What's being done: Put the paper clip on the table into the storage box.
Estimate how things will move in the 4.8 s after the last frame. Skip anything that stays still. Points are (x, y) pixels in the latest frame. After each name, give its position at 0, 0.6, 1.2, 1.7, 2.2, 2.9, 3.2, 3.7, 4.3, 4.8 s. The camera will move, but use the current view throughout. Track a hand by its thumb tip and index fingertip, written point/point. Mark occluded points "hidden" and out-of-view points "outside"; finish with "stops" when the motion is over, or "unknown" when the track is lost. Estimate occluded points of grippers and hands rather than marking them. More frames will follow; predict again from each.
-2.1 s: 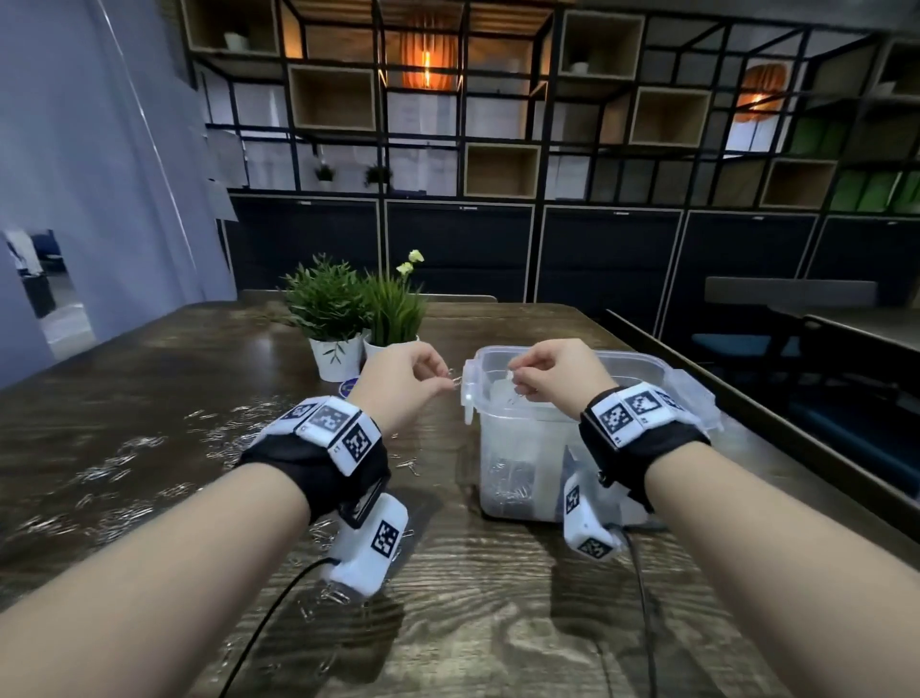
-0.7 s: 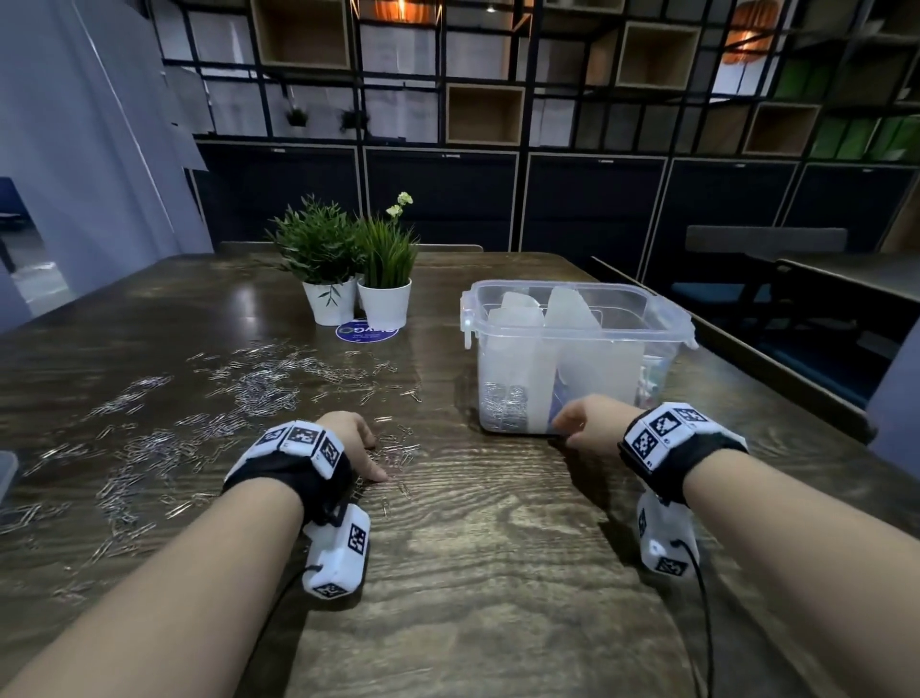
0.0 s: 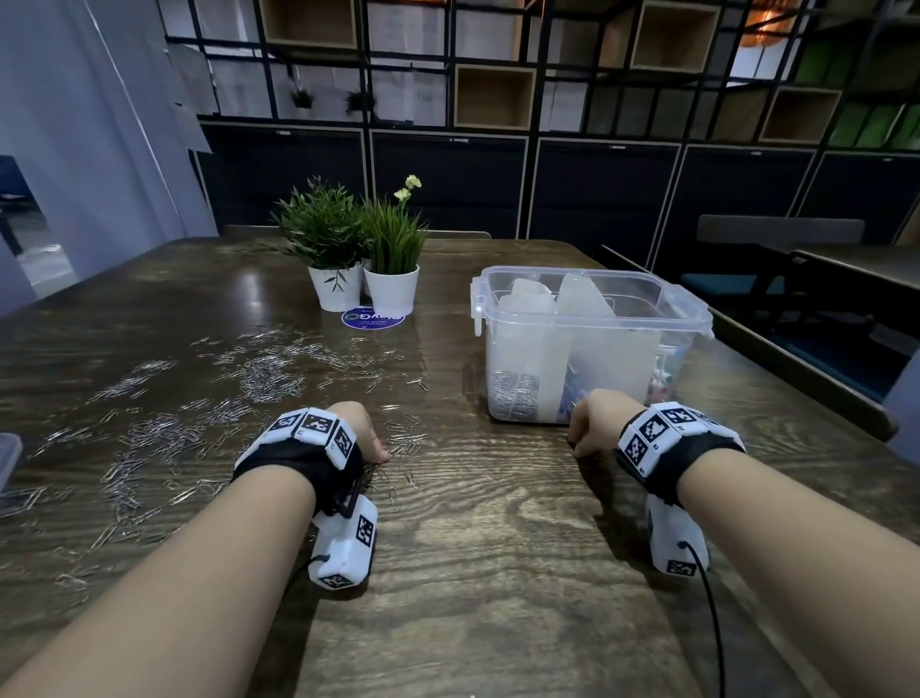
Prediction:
left hand: (395, 443)/(374, 442) (359, 447)/(348, 446) (362, 475)/(354, 469) (362, 460)/(354, 459) (395, 358)/(387, 362) (519, 292)/(513, 305) (477, 291)/(465, 292) (286, 478)/(244, 424) (290, 459)/(270, 438) (284, 451)/(267, 451)
right hand: (571, 449)/(570, 438) (495, 440)/(493, 445) (409, 452)/(394, 439) (412, 444)/(417, 445) (504, 268)/(500, 266) (543, 305)/(572, 338) (543, 306)/(569, 336) (418, 366)/(426, 333) (340, 485)/(341, 437) (345, 465)/(344, 461)

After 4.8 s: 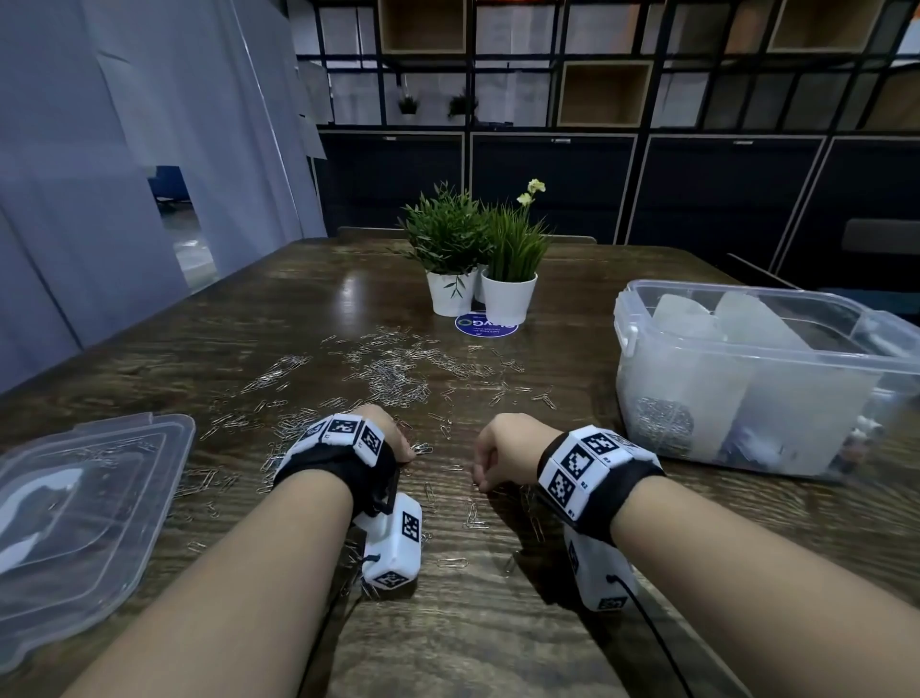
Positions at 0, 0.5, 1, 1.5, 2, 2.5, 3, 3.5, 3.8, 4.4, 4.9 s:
silver paper clip: hidden hidden (475, 385) (665, 307) hidden hidden hidden hidden hidden hidden hidden
silver paper clip: hidden hidden hidden hidden hidden hidden hidden (521, 412) (522, 405) (499, 407) (501, 412)
left hand: (411, 458)/(393, 455) (407, 447)/(387, 451) (471, 382)/(467, 391) (656, 307)/(655, 311) (627, 297)/(632, 306) (487, 385)/(465, 372) (489, 400)/(473, 370) (465, 384)/(474, 378) (471, 383)/(472, 383) (470, 385)/(470, 384) (460, 388)/(462, 385)
right hand: (481, 485)/(478, 479) (494, 480)/(485, 488) (637, 303)/(633, 297) (700, 299)/(684, 299) (708, 280)/(694, 285) (561, 343)/(563, 318) (521, 411)/(521, 405) (539, 405)/(533, 412) (534, 395)/(532, 408) (505, 403)/(499, 402) (514, 405)/(506, 410)

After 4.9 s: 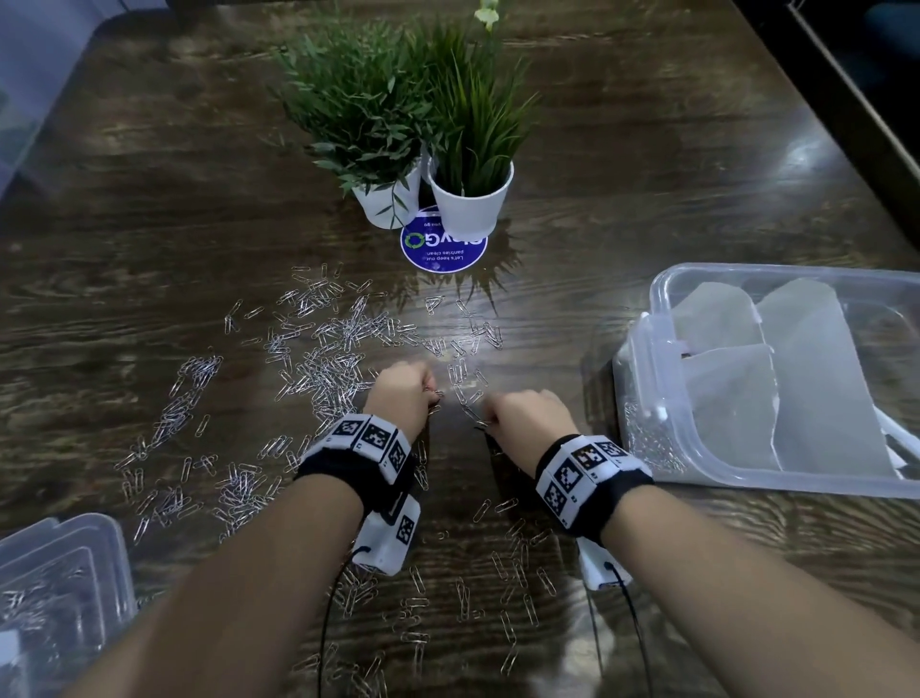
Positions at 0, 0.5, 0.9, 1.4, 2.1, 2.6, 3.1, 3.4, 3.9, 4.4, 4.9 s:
silver paper clip: (480, 425) (632, 392) hidden hidden hidden hidden hidden hidden hidden hidden hidden
silver paper clip: (440, 393) (481, 379) (692, 409) hidden hidden hidden hidden hidden hidden hidden hidden
bunch of silver paper clips: hidden hidden hidden hidden hidden (510, 456) (475, 437) (455, 427) (425, 411) (431, 406) (438, 401)
bunch of silver paper clips: hidden hidden hidden hidden hidden (558, 465) (520, 431) (506, 432) (479, 409) (454, 388) (460, 396)
left hand: (427, 392)/(430, 391) (482, 382)/(477, 375) (684, 409)/(684, 401) (674, 357)/(677, 343) (534, 470)/(528, 474) (504, 450)/(495, 458) (478, 438)/(471, 439) (427, 416)/(421, 423) (425, 417)/(422, 394) (425, 400)/(422, 401) (433, 392)/(426, 377)
right hand: (495, 418)/(486, 416) (645, 400)/(638, 397) (766, 378)/(745, 383) (739, 494)/(759, 509) (662, 530)/(656, 536) (573, 462)/(553, 437) (537, 426)/(527, 427) (521, 431)/(512, 435) (477, 392)/(452, 360) (462, 383)/(458, 379) (472, 385)/(466, 390)

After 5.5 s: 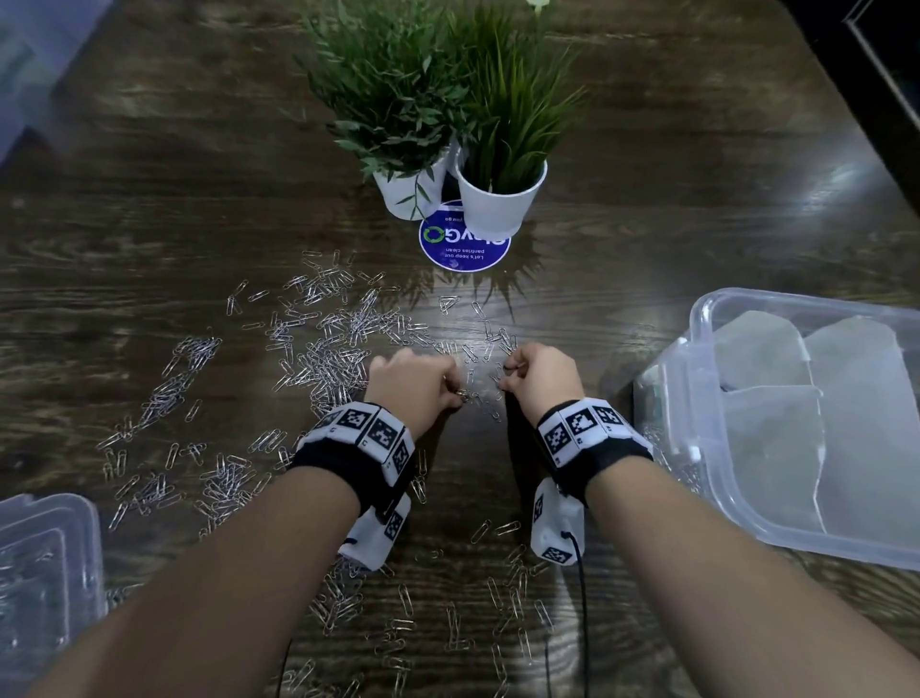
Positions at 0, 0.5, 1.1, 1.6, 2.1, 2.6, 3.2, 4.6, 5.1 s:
bunch of silver paper clips: (463, 396) (453, 399) (472, 378) (473, 388) (476, 388) (478, 388) (442, 386) hidden hidden
bunch of silver paper clips: (505, 377) (496, 381) (509, 390) (506, 403) (512, 392) (503, 387) (500, 430) hidden hidden
left hand: (466, 391)/(459, 378) (452, 386)/(445, 378) (469, 373)/(479, 360) (465, 385)/(461, 379) (457, 373)/(459, 383) (478, 381)/(467, 379) (439, 381)/(432, 389) (719, 390)/(691, 363) (416, 382)/(394, 336)
right hand: (505, 379)/(503, 369) (512, 370)/(507, 374) (516, 397)/(502, 380) (520, 408)/(521, 404) (523, 401)/(516, 403) (515, 384)/(511, 388) (513, 435)/(510, 434) (810, 363)/(787, 403) (482, 396)/(496, 342)

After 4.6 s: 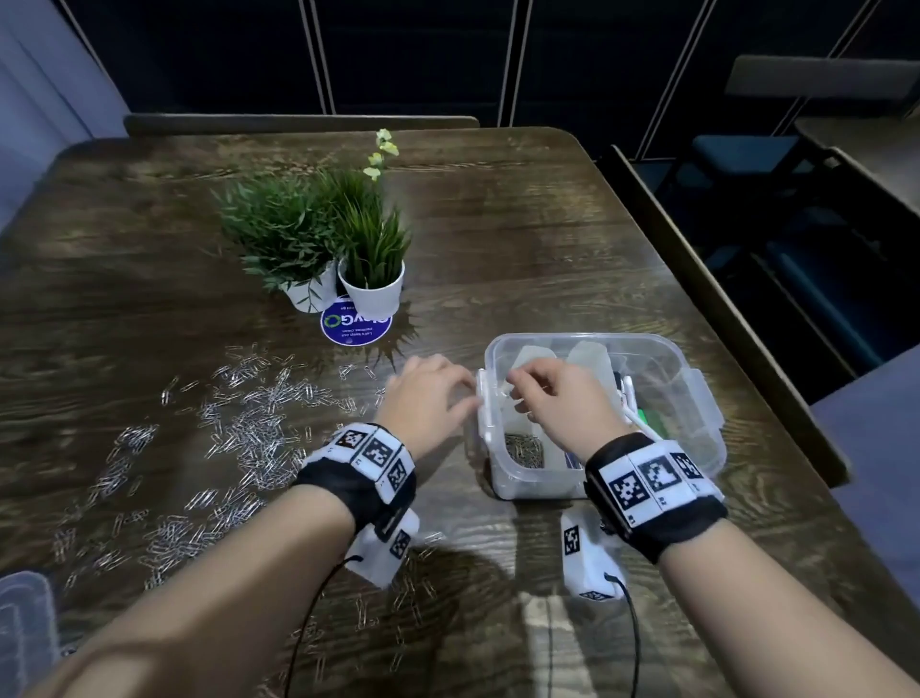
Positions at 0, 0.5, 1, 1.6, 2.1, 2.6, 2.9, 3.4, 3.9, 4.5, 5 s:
silver paper clip: hidden hidden hidden (331, 417) (332, 421) (328, 420) (359, 423) (538, 427) hidden hidden hidden
silver paper clip: hidden hidden hidden hidden (366, 425) (357, 420) (488, 403) hidden hidden hidden hidden
left hand: (486, 394)/(478, 382) (318, 430)/(301, 399) (339, 404)/(328, 371) (322, 417)/(327, 407) (319, 416)/(322, 416) (318, 420)/(322, 420) (355, 423)/(357, 423) (528, 415)/(531, 416) (460, 404)/(460, 387) (299, 462)/(282, 419) (292, 445)/(288, 443)
right hand: (512, 369)/(509, 394) (361, 428)/(371, 390) (337, 416)/(356, 372) (374, 417)/(366, 417) (389, 423)/(369, 419) (370, 426)/(356, 422) (495, 412)/(488, 407) (559, 395)/(551, 401) (479, 372)/(476, 368) (337, 461)/(343, 398) (346, 433)/(346, 430)

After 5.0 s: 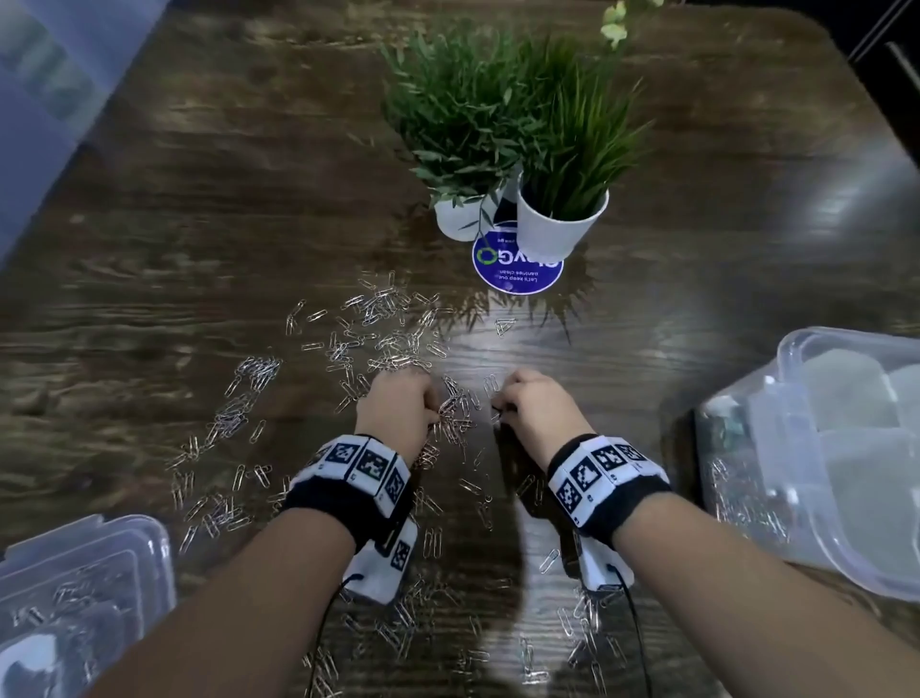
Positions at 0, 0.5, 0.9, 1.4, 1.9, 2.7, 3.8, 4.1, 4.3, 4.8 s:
silver paper clip: (441, 414) (446, 419) (472, 432) (785, 483) hidden hidden hidden hidden hidden hidden
silver paper clip: (496, 414) (497, 422) (549, 432) hidden hidden hidden hidden hidden hidden hidden
silver paper clip: hidden hidden hidden hidden hidden hidden (444, 460) (471, 475) (509, 502) (683, 563)
left hand: (437, 415)/(436, 413) (446, 403)/(446, 407) (473, 425)/(472, 432) (778, 482)/(777, 479) (897, 518)/(869, 500) (462, 486)/(427, 398) (445, 456)/(436, 450) (468, 473)/(463, 480) (507, 497)/(503, 506) (686, 558)/(678, 572)
right hand: (504, 412)/(499, 405) (515, 414)/(499, 411) (563, 428)/(545, 420) (887, 481)/(865, 463) outside (533, 490)/(529, 405) (540, 492)/(541, 482) (666, 545)/(646, 540) (878, 543)/(863, 551) outside

